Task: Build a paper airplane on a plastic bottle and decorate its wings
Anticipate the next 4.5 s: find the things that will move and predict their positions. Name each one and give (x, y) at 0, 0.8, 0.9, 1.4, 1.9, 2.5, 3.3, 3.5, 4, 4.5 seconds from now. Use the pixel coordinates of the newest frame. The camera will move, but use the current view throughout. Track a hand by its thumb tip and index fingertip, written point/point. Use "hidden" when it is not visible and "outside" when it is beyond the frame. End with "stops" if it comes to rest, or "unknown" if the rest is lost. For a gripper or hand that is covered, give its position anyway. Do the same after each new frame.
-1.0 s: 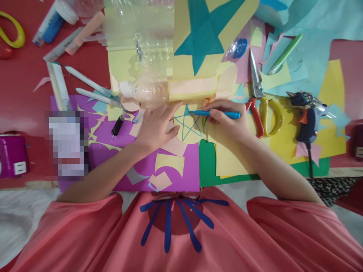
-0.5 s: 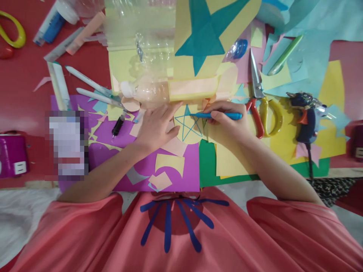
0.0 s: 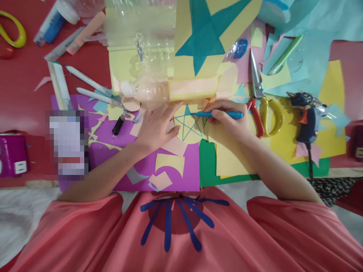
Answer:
blue marker pen: (218, 115) (211, 120) (211, 120) (210, 122) (211, 121) (211, 119) (213, 120) (212, 119) (212, 123) (211, 124)
right hand: (210, 113)/(206, 114) (201, 119)/(198, 121) (201, 119)/(198, 120) (200, 121)/(196, 123) (201, 121)/(196, 123) (201, 118)/(198, 119) (204, 119)/(199, 122) (203, 118)/(199, 119) (202, 121)/(197, 124) (201, 122)/(197, 125)

